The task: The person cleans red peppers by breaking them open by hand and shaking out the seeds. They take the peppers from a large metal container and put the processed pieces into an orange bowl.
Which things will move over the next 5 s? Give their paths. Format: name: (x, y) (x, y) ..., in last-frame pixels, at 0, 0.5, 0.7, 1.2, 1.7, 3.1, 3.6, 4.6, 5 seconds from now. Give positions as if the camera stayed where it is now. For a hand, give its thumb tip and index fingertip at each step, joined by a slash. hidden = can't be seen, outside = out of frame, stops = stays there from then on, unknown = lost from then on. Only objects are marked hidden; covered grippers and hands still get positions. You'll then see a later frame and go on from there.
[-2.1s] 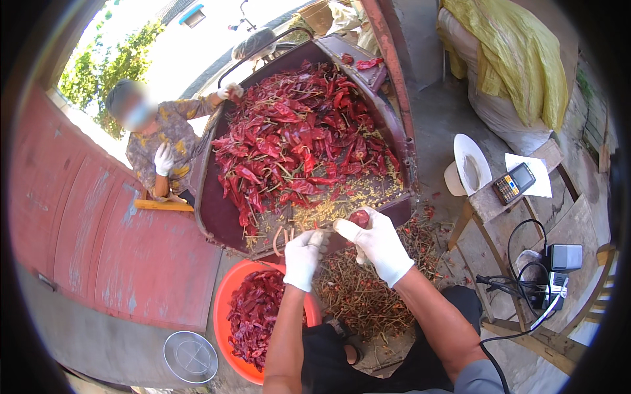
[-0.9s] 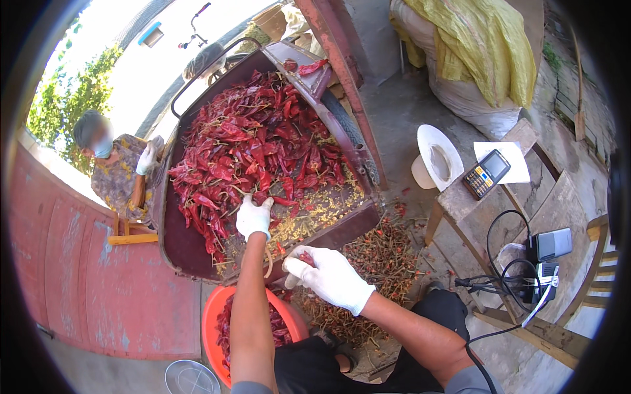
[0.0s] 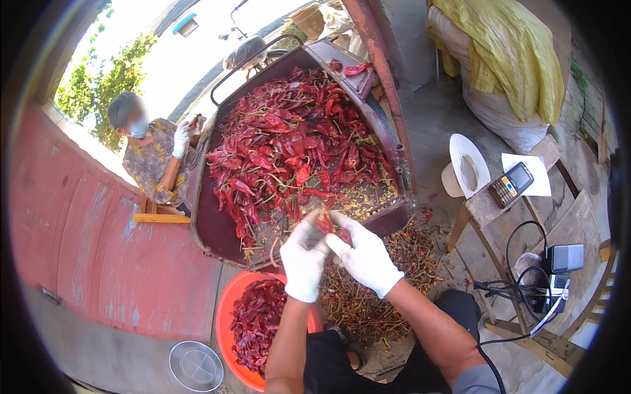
handful of dried red peppers: (342, 237) (345, 241) (337, 252) (336, 252) (342, 244) (348, 237) (353, 227) (354, 243) (342, 243)
dried red pepper with stem: (324, 222) (333, 237) (332, 247) (329, 249) hidden hidden hidden hidden hidden
left hand: (329, 236)/(316, 210) (328, 252)/(316, 231) (326, 249)/(320, 237) (300, 242)/(310, 241) (287, 236)/(285, 230) (257, 243)/(253, 237) (308, 214)/(310, 207) (339, 250)/(334, 243) (299, 251)/(295, 244)
right hand: (329, 238)/(335, 216) (334, 245)/(337, 231) (338, 254)/(332, 238) (326, 255)/(327, 245) (330, 241)/(333, 235) (342, 227)/(339, 224) (344, 229)/(346, 218) (346, 247)/(347, 240) (335, 242)/(339, 230)

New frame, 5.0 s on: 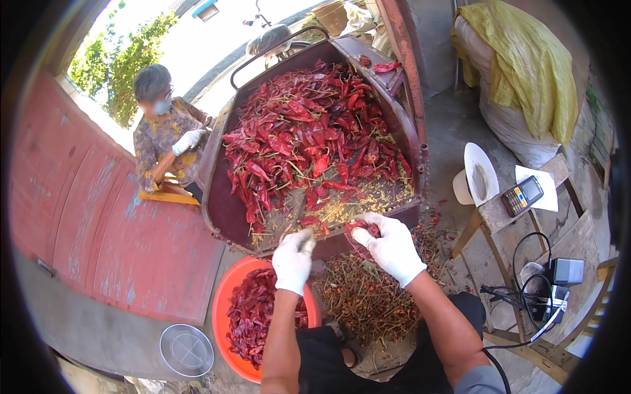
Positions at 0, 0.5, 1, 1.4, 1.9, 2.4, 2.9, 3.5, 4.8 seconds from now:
scissors with tan loop handles: (293, 222) (293, 222) (293, 222) (293, 222) (293, 222) (293, 222) (293, 222) (300, 231) (331, 255)
handful of dried red peppers: (360, 234) (359, 238) (359, 236) (363, 231) (356, 247) (360, 239) (344, 268) (354, 245) (360, 242)
curved dried red pepper: (311, 221) (311, 221) (317, 222) (329, 233) (348, 240) (355, 239) hidden hidden hidden
left hand: (312, 241)/(308, 233) (298, 237)/(290, 227) (301, 221)/(299, 214) (309, 228)/(311, 225) (329, 241)/(323, 235) (343, 249)/(339, 237) (284, 231)/(294, 233) (303, 244)/(295, 234) (340, 258)/(333, 234)
right hand: (354, 232)/(357, 222) (350, 231)/(356, 223) (352, 233)/(358, 224) (360, 224)/(364, 217) (341, 247)/(341, 240) (348, 249)/(355, 241) (333, 278)/(330, 271) (344, 247)/(343, 238) (353, 239)/(356, 229)

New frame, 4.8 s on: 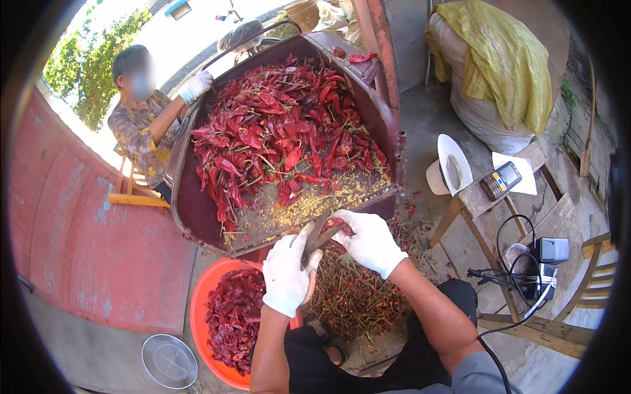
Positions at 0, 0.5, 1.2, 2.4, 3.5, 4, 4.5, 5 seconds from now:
scissors with tan loop handles: (312, 248) (315, 250) (320, 255) (322, 258) (268, 227) stops
handful of dried red peppers: (338, 234) (336, 243) (335, 243) (330, 249) (350, 217) (344, 215) (341, 218) (327, 224)
small dark red pepper: hidden hidden hidden hidden (289, 188) (294, 185) (284, 190) (339, 219)
left hand: (318, 253)/(309, 228) (313, 269)/(311, 229) (316, 269)/(316, 239) (315, 259)/(315, 245) (265, 228)/(253, 221) (284, 199)/(269, 193) (258, 209)/(253, 205) (314, 244)/(309, 226)
right hand: (331, 232)/(333, 221) (337, 249)/(333, 236) (329, 250)/(336, 245) (327, 256)/(331, 252) (342, 205)/(338, 211) (338, 204)/(333, 212) (336, 207)/(332, 213) (322, 223)/(328, 212)

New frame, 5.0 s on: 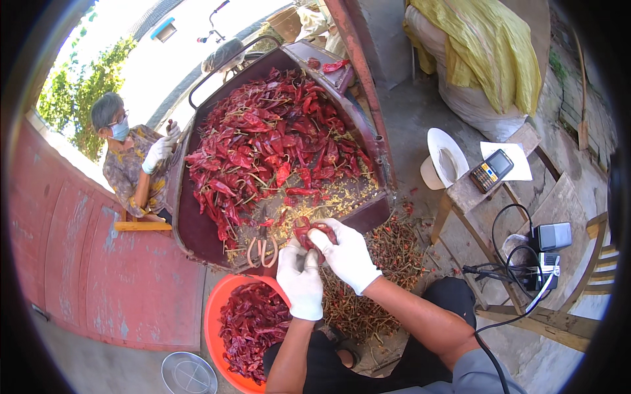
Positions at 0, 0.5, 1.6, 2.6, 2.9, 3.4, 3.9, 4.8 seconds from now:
handful of dried red peppers: (317, 234) (320, 236) (302, 283) (314, 241) (329, 228) (321, 238) (321, 248) (307, 271)
short red pepper with long stem: hidden hidden hidden (287, 199) (289, 217) (313, 237) (313, 247) hidden
left hand: (308, 254)/(301, 237) (309, 262)/(301, 247) (223, 239)/(232, 233) (290, 208)/(281, 201) (295, 232)/(280, 218) (306, 254)/(303, 246) (298, 254)/(296, 246) (279, 217)/(279, 213)
right hand: (311, 235)/(318, 223) (310, 246)/(322, 224) (293, 294)/(295, 280) (307, 250)/(311, 241) (317, 231)/(324, 223) (303, 250)/(307, 234) (307, 262)/(313, 245) (295, 283)/(297, 275)

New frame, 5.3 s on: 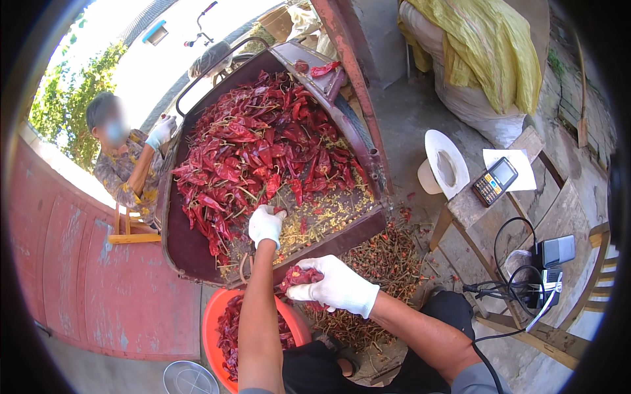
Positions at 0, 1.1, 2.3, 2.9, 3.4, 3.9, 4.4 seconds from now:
handful of dried red peppers: (302, 282) (310, 263) (313, 269) (310, 266) (311, 260) (297, 281) (279, 306)
small round red pepper: (280, 211) (281, 283) (283, 291) (274, 290) (281, 283) hidden hidden
left hand: (283, 214)/(269, 211) (291, 274)/(285, 260) (283, 273)/(285, 269) (264, 276)/(276, 275) (289, 281)/(273, 258) (317, 289)/(272, 264) (282, 311)/(262, 288)
right hand: (289, 290)/(295, 288) (299, 274)/(297, 258) (303, 279)/(302, 270) (299, 270)/(299, 267) (302, 266)/(299, 259) (297, 262)/(287, 270) (278, 292)/(281, 314)

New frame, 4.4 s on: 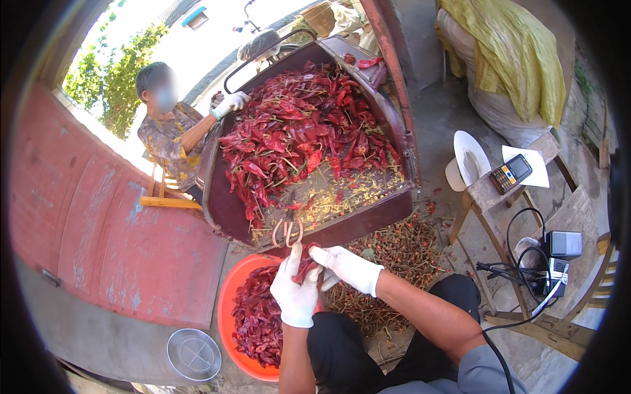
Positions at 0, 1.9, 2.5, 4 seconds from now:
bright red pepper: hidden (318, 200) (332, 237) (347, 232)
left hand: (309, 270)/(295, 245) (317, 219)/(321, 210) (331, 253)/(331, 245) (295, 228)/(308, 234)
right hand: (310, 248)/(308, 272) (338, 215)/(338, 215) (337, 219)/(333, 216) (348, 214)/(345, 206)

